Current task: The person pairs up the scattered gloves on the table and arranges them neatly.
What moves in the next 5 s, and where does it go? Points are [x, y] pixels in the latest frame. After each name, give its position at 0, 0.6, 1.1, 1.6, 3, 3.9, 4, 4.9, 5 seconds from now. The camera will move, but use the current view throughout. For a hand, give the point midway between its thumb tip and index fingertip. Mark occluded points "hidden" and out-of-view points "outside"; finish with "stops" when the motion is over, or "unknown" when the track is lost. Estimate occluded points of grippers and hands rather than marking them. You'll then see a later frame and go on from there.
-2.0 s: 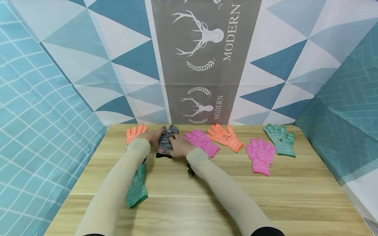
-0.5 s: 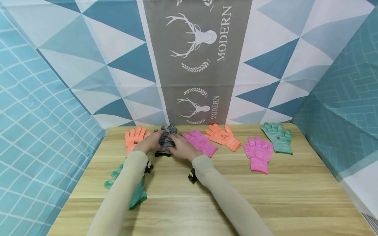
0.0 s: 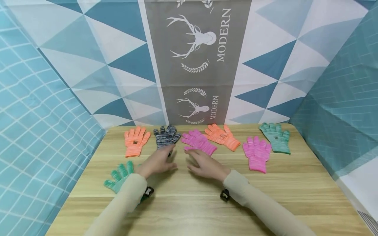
left hand: [173, 155] [175, 179] [163, 183] [151, 186] [133, 192] [126, 196] [126, 196] [129, 197] [130, 197]
right hand: [183, 160] [206, 178] [219, 172] [232, 163] [206, 145] [204, 146] [204, 145] [203, 150] [203, 150]

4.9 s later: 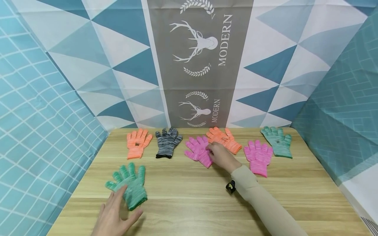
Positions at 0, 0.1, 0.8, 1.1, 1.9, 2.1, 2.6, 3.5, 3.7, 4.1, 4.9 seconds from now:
pink knit glove: [199, 151] [200, 151] [216, 155] [225, 151] [256, 142] [265, 141] [285, 140] [296, 147] [296, 147] [297, 148] [280, 156]
pink knit glove: [259, 157] [259, 157] [259, 157] [259, 157] [259, 157] [259, 157] [259, 157] [259, 157] [266, 154] [264, 156] [247, 174]
left hand: [130, 198] [131, 198] [134, 199] [136, 198] [172, 189] [186, 190] [216, 183] [253, 166] [257, 164] [251, 169] [239, 189]
right hand: [204, 152] [204, 152] [219, 153] [230, 153] [262, 146] [270, 146] [290, 146] [304, 152] [304, 153] [306, 154] [286, 163]

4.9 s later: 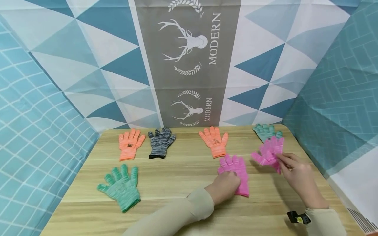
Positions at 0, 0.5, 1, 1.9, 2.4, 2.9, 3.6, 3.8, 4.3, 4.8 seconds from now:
pink knit glove: [270, 153] [252, 156] [236, 161] [222, 170] [205, 176] [200, 184] [200, 184] [199, 182] [199, 184] [201, 187]
pink knit glove: [236, 172] [219, 181] [201, 186] [200, 188] [202, 200] [202, 201] [202, 201] [202, 200] [203, 200] [205, 196]
left hand: [231, 187] [211, 195] [195, 207] [194, 205] [194, 206] [191, 209] [191, 213] [193, 211] [194, 214] [200, 218]
right hand: [277, 160] [258, 163] [242, 166] [224, 174] [209, 182] [202, 191] [202, 194] [201, 191] [203, 193] [209, 188]

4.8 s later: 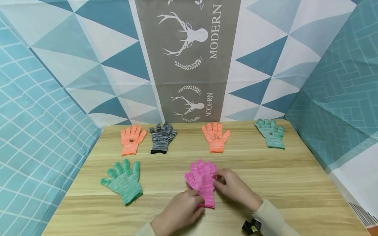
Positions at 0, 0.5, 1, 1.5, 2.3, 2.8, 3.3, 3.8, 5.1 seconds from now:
left hand: [201, 212] [207, 216] stops
right hand: [210, 183] [209, 166] [212, 167] [212, 166] [203, 167] [204, 164] [203, 163] [202, 162] [196, 163]

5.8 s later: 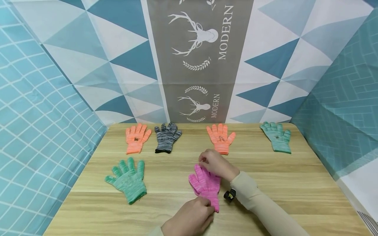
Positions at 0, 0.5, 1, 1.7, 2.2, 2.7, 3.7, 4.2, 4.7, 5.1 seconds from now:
pink knit glove: [206, 183] [207, 190] [207, 190] [208, 186] [208, 183] [208, 184] [201, 180] [199, 175] [197, 170] [197, 167]
pink knit glove: [207, 188] [208, 192] [207, 193] [209, 189] [210, 188] [209, 188] [201, 182] [199, 178] [198, 173] [197, 169]
left hand: [209, 220] [206, 224] [210, 228] [202, 193] [206, 196] [203, 195] [196, 190] [193, 185] [192, 179] [191, 176]
right hand: [196, 165] [186, 181] [188, 177] [209, 179] [210, 182] [208, 190] [200, 194] [198, 189] [196, 183] [195, 179]

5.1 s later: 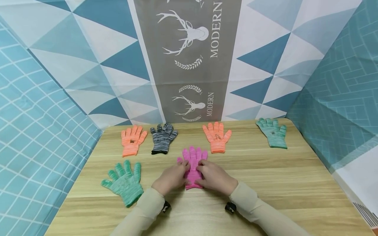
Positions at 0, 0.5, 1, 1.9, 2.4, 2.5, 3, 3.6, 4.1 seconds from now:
pink knit glove: [193, 167] [193, 162] [192, 157] [191, 151] [191, 148] [191, 146] [191, 144] [190, 141] [191, 140]
pink knit glove: [193, 169] [193, 165] [192, 160] [191, 154] [191, 150] [191, 149] [191, 146] [191, 143] [191, 142]
left hand: [188, 176] [187, 173] [185, 171] [184, 164] [183, 161] [183, 160] [182, 155] [183, 155] [187, 157]
right hand: [192, 179] [191, 173] [190, 168] [189, 162] [189, 159] [190, 159] [192, 157] stops

